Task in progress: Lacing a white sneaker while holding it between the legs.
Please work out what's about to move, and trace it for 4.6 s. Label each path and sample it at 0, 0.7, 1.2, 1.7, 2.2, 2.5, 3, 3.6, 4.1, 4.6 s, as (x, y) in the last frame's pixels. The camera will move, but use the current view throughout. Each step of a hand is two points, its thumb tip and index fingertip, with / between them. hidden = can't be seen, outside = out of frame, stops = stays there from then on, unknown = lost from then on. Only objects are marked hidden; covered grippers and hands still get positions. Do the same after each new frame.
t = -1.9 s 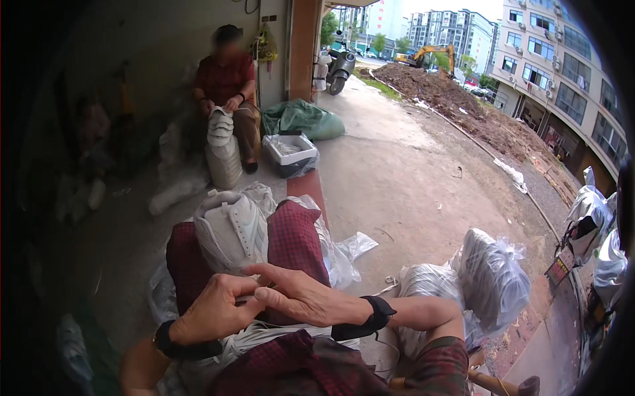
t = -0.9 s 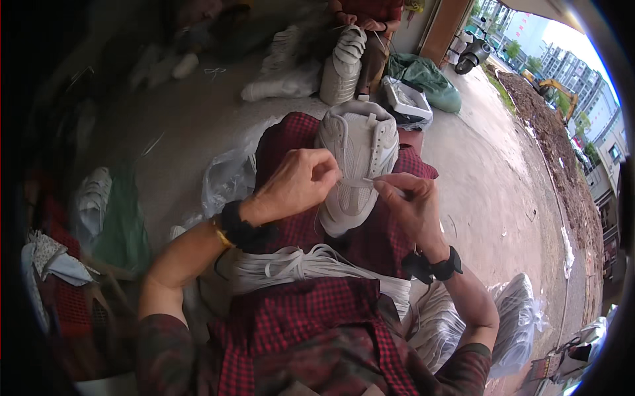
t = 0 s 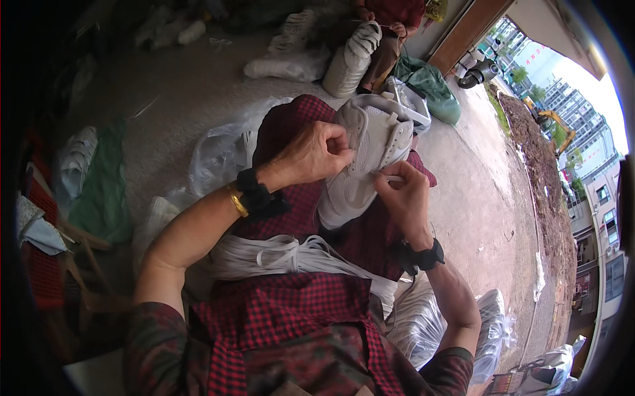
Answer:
white shoelace: (367, 172) (362, 169) (360, 164) (370, 175) (286, 146) (327, 160) (372, 170) stops
left hand: (350, 155)/(336, 156) (350, 151)/(340, 150) (349, 154)/(338, 152) (351, 165)/(348, 159) (60, 121)/(57, 117) (149, 85)/(151, 81) (411, 236)/(430, 203) (407, 258)/(425, 214) (399, 259)/(410, 220) (399, 262)/(422, 214)
right hand: (379, 178)/(382, 177) (376, 173)/(382, 175) (370, 175)/(376, 172) (368, 178)/(372, 173) (361, 178)/(370, 166) (419, 87)/(404, 97) (406, 82)/(397, 83) (404, 84)/(395, 84) (409, 86)/(401, 85) (416, 95)/(412, 92)

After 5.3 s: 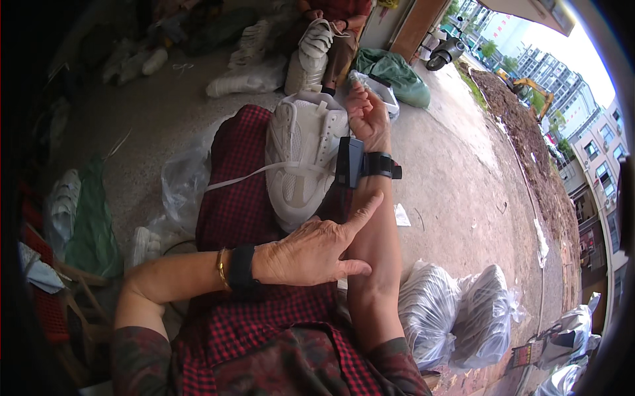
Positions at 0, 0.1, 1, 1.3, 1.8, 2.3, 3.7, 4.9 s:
white shoelace: (285, 164) (285, 164) (285, 164) (285, 164) (285, 164) (304, 174) (310, 181) (317, 162)
left hand: (361, 267)/(371, 190) (363, 269)/(371, 187) (304, 129)/(305, 102) (299, 138)/(298, 111) (296, 132)/(291, 110) (279, 184)/(275, 169) (127, 144)/(131, 137) unknown
right hand: (366, 85)/(357, 81) (365, 86)/(357, 81) (334, 110)/(335, 114) (328, 122)/(335, 126) (333, 127)/(340, 125) (335, 179)/(340, 177) (459, 207)/(459, 207) (553, 257)/(558, 249)

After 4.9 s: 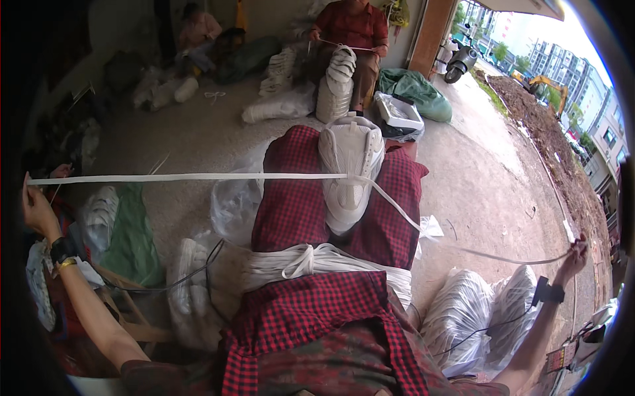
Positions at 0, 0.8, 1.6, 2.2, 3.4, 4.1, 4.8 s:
white shoelace: (345, 176) (339, 180) (338, 180) (337, 180) (331, 186) (324, 184) (324, 187)
white sneaker: (349, 171) (349, 171) (349, 171) (349, 171) (335, 175) stops
right hand: (576, 236)/(579, 227) (366, 182)/(362, 179) (362, 185)/(366, 178) (360, 177)/(361, 178) (363, 182)/(349, 164) (359, 185)/(359, 175) (357, 188)/(352, 176)

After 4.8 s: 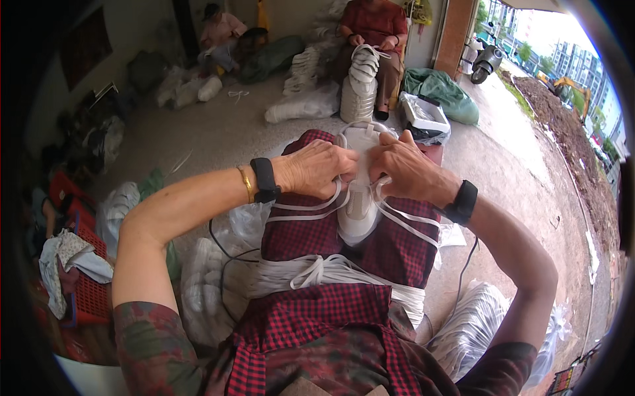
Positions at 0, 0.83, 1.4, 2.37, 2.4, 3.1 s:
white shoelace: (350, 194) (365, 197) (367, 195) (372, 193) (370, 193) (379, 189)
left hand: (337, 186)/(340, 178) (348, 178)/(338, 173) (355, 127)/(353, 135) (363, 152)/(370, 154) (363, 152)/(370, 154) (368, 144)/(377, 146)
right hand: (384, 198)/(380, 184) (380, 190)/(377, 183) (379, 192)/(380, 185) (383, 185)/(386, 182) (381, 185)/(385, 183) (407, 110)/(399, 121)

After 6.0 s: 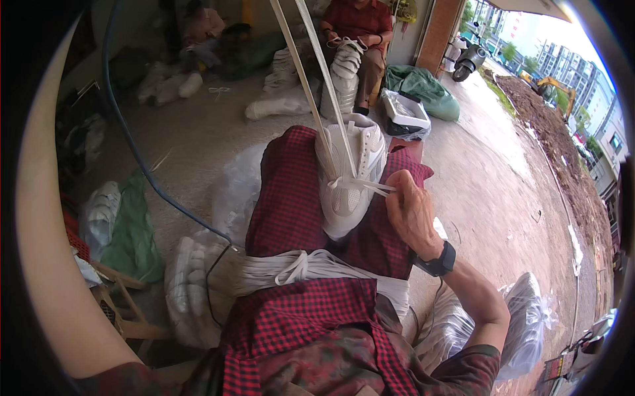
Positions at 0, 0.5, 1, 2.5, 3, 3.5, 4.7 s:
white shoelace: (349, 181) (351, 173) (353, 163) (348, 184) (345, 182) (343, 151) (366, 143)
right hand: (394, 195)/(392, 179) (354, 111)/(349, 91) (347, 92)/(348, 111) (344, 115)/(342, 109) (346, 102)/(347, 108) (346, 54)/(350, 62) (400, 34)/(397, 40)

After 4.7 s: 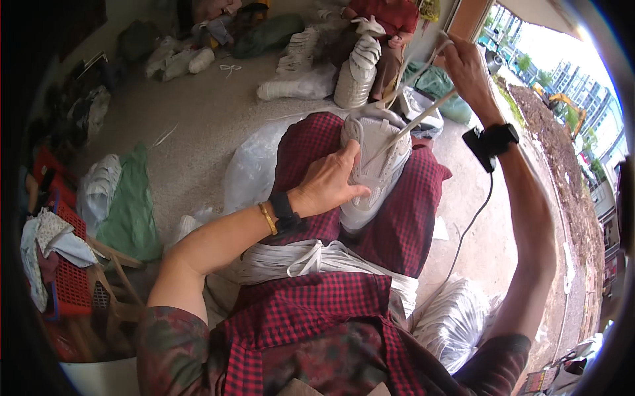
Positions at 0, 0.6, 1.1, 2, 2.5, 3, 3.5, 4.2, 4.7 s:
white shoelace: (392, 142) (364, 199) (378, 113) hidden hidden (489, 15) (422, 128) (368, 177) (362, 192)
white sneaker: (372, 166) (380, 171) (373, 172) (389, 187) (388, 173) (376, 175) (376, 175) (376, 175) (378, 168)
left hand: (366, 194)/(351, 161) (365, 176)/(363, 162) (359, 167)/(355, 163) (432, 150)/(430, 122) (422, 137)/(422, 118) (402, 148)/(406, 137) (393, 157)/(403, 148) (227, 112)/(229, 120) (351, 121)/(344, 112)
right hand: (442, 40)/(437, 45) (213, 282)/(235, 314) unknown

